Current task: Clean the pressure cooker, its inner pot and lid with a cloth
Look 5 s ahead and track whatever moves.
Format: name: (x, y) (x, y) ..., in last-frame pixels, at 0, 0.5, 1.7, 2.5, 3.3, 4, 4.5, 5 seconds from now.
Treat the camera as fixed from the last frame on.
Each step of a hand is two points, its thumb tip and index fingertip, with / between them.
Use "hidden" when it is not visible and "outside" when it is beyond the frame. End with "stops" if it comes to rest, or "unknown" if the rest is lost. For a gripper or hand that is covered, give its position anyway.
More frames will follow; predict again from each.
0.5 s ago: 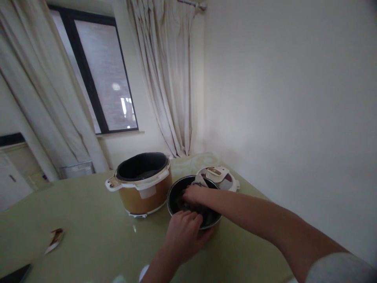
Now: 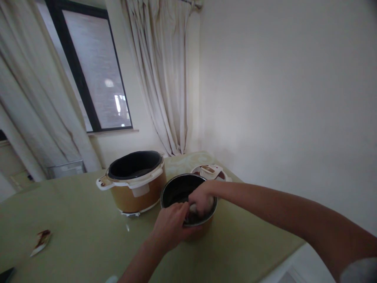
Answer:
beige patterned cloth: (195, 189) (197, 202) (202, 214) (204, 219) (205, 239) (199, 210) (200, 215) (199, 190)
gold inner pot with dark lining: (189, 206) (186, 207) (186, 203) (182, 209) (179, 212) (173, 212) (174, 212) (177, 220)
left hand: (196, 226)/(188, 216) (196, 228)/(183, 190) (178, 218)/(185, 206) (191, 244)/(179, 233) (196, 255)/(179, 242) (183, 249)/(164, 243) (191, 241)/(178, 241) (177, 224)/(164, 243)

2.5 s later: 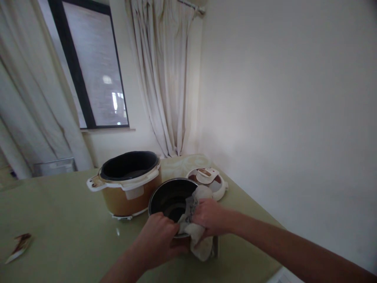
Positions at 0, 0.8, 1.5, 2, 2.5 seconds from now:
beige patterned cloth: (199, 224) (199, 245) (195, 215) (196, 220) (196, 194)
gold inner pot with dark lining: (177, 212) (174, 216) (168, 216) (169, 216) (172, 225)
left hand: (185, 250)/(173, 238) (190, 262)/(172, 248) (178, 256)/(157, 249) (186, 247)/(172, 246) (172, 230)/(157, 249)
right hand: (193, 242)/(196, 225) (189, 243)/(192, 233) (196, 219)/(195, 215) (198, 219)/(192, 218) (207, 210)/(198, 194)

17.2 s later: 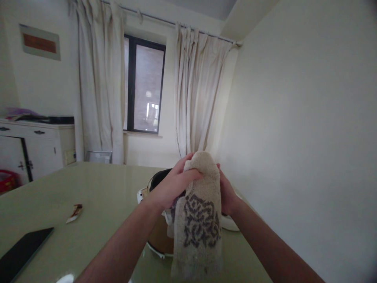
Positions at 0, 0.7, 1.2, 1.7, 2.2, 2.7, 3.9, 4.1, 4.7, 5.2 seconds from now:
beige patterned cloth: (199, 212) (209, 169) (173, 206) (160, 202) (156, 198) (193, 197) (194, 203) (190, 191) (185, 192) (173, 198)
gold and white pressure cooker body: (162, 220) (162, 220) (167, 215) (170, 212) stops
left hand: (203, 175)/(199, 160) (144, 183)/(140, 178) unknown
right hand: (213, 162)/(190, 173) (205, 151)/(201, 144) (165, 232)/(163, 200) (145, 207)/(158, 196) (141, 205)/(156, 198) (194, 197)/(191, 193) (180, 216)/(182, 214) (185, 188)/(184, 192) (188, 195)/(186, 191) (163, 201)/(161, 197)

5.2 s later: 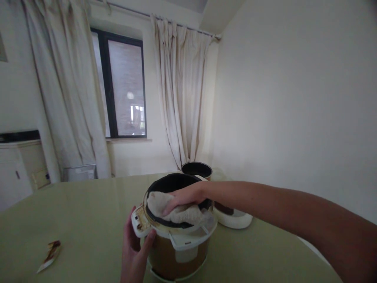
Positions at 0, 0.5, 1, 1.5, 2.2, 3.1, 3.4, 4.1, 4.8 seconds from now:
beige patterned cloth: (176, 211) (171, 220) (165, 233) (167, 235) (178, 234) (197, 211) (205, 195) (196, 186) (189, 180)
left hand: (152, 225)/(135, 209) (151, 226)/(135, 210) (151, 227)/(135, 210) (150, 226)/(135, 211) (150, 226)/(133, 209) (181, 214)/(179, 225) (186, 222)/(182, 229) (187, 225)/(183, 230) (181, 220)/(179, 228)
right hand: (165, 218)/(162, 213) (165, 231)/(164, 218) (165, 261)/(169, 231) (152, 248)/(153, 210) (181, 254)/(168, 214) (198, 225)/(196, 211) (212, 199)/(202, 190) unknown

